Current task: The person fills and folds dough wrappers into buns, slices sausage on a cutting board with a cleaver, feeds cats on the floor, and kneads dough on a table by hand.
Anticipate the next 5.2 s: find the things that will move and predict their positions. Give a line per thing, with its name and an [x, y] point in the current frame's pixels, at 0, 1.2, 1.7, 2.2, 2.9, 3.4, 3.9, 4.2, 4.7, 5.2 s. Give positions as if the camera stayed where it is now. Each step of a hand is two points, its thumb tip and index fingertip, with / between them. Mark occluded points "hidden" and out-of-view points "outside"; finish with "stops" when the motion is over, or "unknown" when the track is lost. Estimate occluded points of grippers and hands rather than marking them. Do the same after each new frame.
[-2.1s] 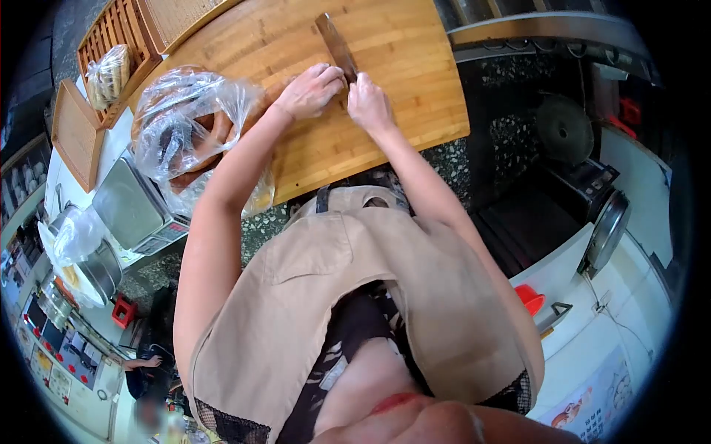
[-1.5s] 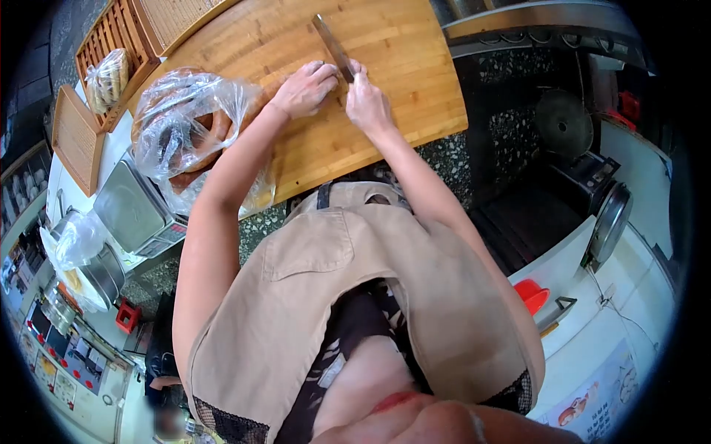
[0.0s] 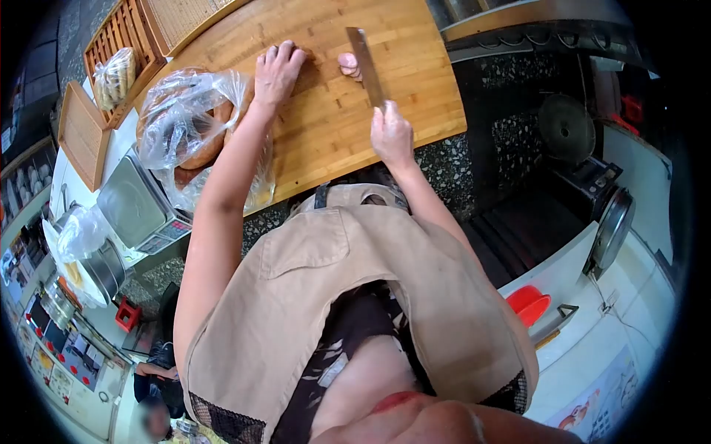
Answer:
steel cleaver: [367, 70] [427, 75] [425, 75] [390, 76] [373, 57] [381, 59] [382, 62] [377, 72] stops
long curved sausage: [249, 98] [282, 105] stops
bunch of cut sausage pieces: [350, 67] [405, 84] [379, 78] [379, 80] [380, 78] [381, 80] [379, 76] [389, 66] stops
round pink sausage slice: hidden hidden [398, 38] [375, 35] stops
left hand: [295, 64]/[300, 56] [406, 85]/[407, 76] [366, 67]/[361, 60] [371, 85]/[375, 75] [365, 86]/[375, 77] [365, 87]/[375, 78] [361, 87]/[371, 80] stops
right hand: [376, 112]/[381, 106] [433, 107]/[438, 103] [434, 108]/[437, 104] [418, 108]/[422, 110] [393, 86]/[400, 88] [395, 90]/[400, 94] [395, 92]/[399, 97] [392, 103]/[399, 108] [388, 105]/[394, 110] [384, 100]/[391, 104]

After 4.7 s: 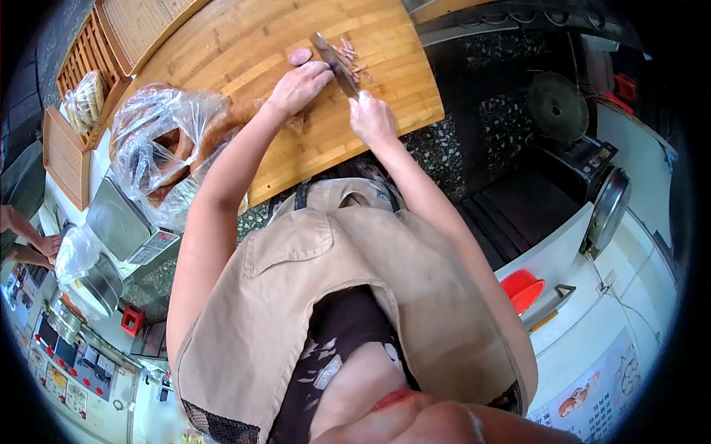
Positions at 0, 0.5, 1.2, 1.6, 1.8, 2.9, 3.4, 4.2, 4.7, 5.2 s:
steel cleaver: [336, 67] [336, 61] [345, 94] [410, 94] [394, 84] [330, 2] [315, 22] hidden hidden hidden
bunch of cut sausage pieces: [349, 61] [349, 61] [349, 61] [352, 59] [352, 56] [227, 149] [222, 303] [227, 352] [204, 361] [159, 365]
left hand: [318, 82]/[329, 74] [318, 86]/[329, 79] [284, 49]/[274, 37] [354, 59]/[335, 34] [369, 62]/[348, 33] [199, 140]/[196, 127] [207, 301]/[201, 302] [221, 354]/[216, 352] [201, 363]/[197, 363] [157, 369]/[156, 366]
right hand: [352, 101]/[360, 106] [349, 96]/[356, 99] [387, 119]/[385, 103] [400, 121]/[397, 133] [385, 113]/[385, 123] [339, 37]/[344, 14] [305, 46]/[311, 37] [214, 367]/[212, 368] [190, 366]/[190, 362] [154, 360]/[156, 362]

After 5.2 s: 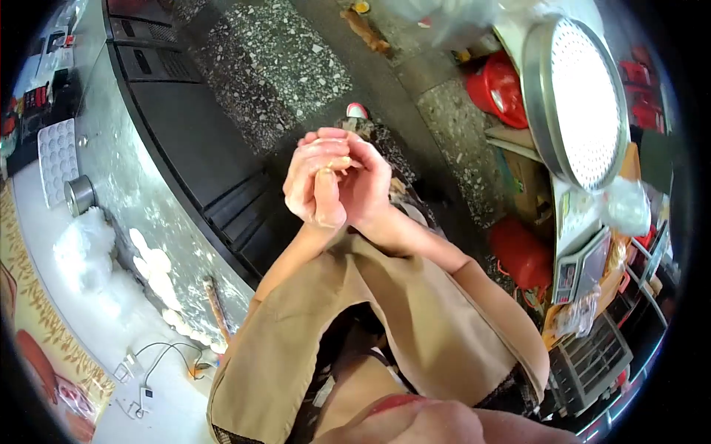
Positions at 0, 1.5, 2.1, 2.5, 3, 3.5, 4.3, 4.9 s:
bunch of cut sausage pieces: [339, 172] outside [354, 17] [359, 20] [358, 22] [360, 18] stops
left hand: [329, 167]/[341, 161] outside outside outside outside outside stops
right hand: [355, 136]/[326, 135] outside [364, 12]/[364, 8] [363, 17]/[363, 13] [360, 16]/[362, 12] [362, 9]/[366, 9] [361, 9]/[364, 6] [359, 11]/[359, 8]

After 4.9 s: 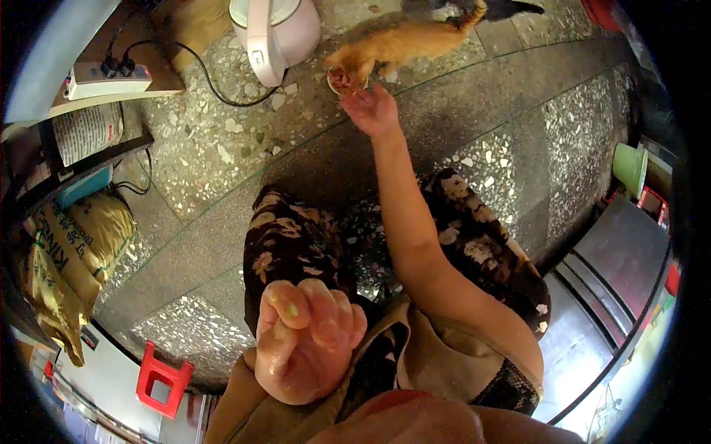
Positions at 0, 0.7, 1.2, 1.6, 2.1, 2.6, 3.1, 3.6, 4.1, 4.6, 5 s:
left hand: [281, 324]/[293, 319] [272, 320]/[294, 317] [283, 330]/[291, 320] [274, 341]/[285, 321] [283, 332]/[295, 311] [318, 352]/[335, 326] [327, 352]/[341, 328] [322, 347]/[337, 318] [336, 353]/[355, 327] [347, 344]/[364, 320] [327, 362]/[344, 328]
right hand: [374, 84]/[352, 84] [367, 78]/[342, 77] [379, 93]/[355, 82] [385, 112]/[366, 105] [386, 112]/[378, 113] [374, 115]/[367, 115] [380, 116]/[372, 120] [383, 121]/[373, 120] [358, 182]/[367, 186] [478, 155]/[484, 132] [488, 111]/[500, 88]

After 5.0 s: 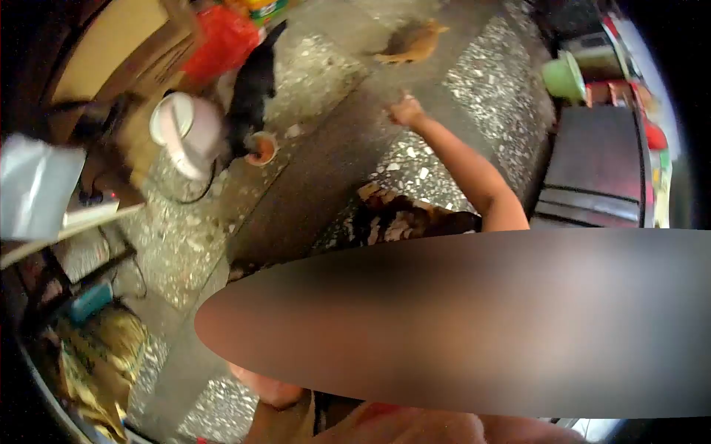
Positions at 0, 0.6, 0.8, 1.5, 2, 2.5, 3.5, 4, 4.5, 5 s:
left hand: [230, 323]/[230, 296] [230, 312]/[233, 294] [229, 311]/[229, 291] [244, 303]/[247, 289] [224, 299]/[240, 297] [223, 258]/[238, 257] [247, 246]/[268, 261] [246, 307]/[244, 280] [249, 304]/[252, 285] [247, 291]/[250, 273]
right hand: [384, 115]/[385, 90] [332, 216]/[328, 205] [325, 204]/[325, 197] [299, 169]/[295, 134] [290, 164]/[287, 123] [297, 154]/[295, 114] [325, 216]/[315, 205] [333, 218]/[330, 209] [363, 174]/[362, 166] [378, 168]/[373, 162]

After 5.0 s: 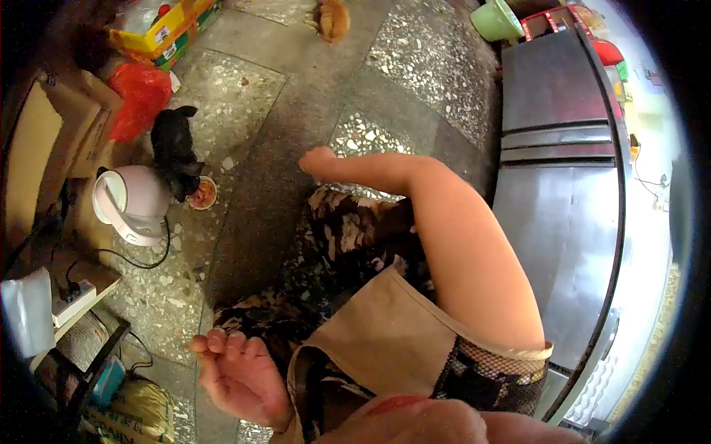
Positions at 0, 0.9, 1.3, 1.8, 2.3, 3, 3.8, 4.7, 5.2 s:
left hand: [199, 356]/[194, 342] [178, 269]/[179, 256] [172, 269]/[172, 256] [190, 335]/[190, 321] [199, 335]/[197, 323] [199, 286]/[196, 271] unknown
right hand: [319, 174]/[312, 169] [322, 184]/[321, 176] [328, 184]/[322, 177] [292, 164]/[297, 157] [311, 184]/[307, 179] [302, 185]/[300, 182] unknown

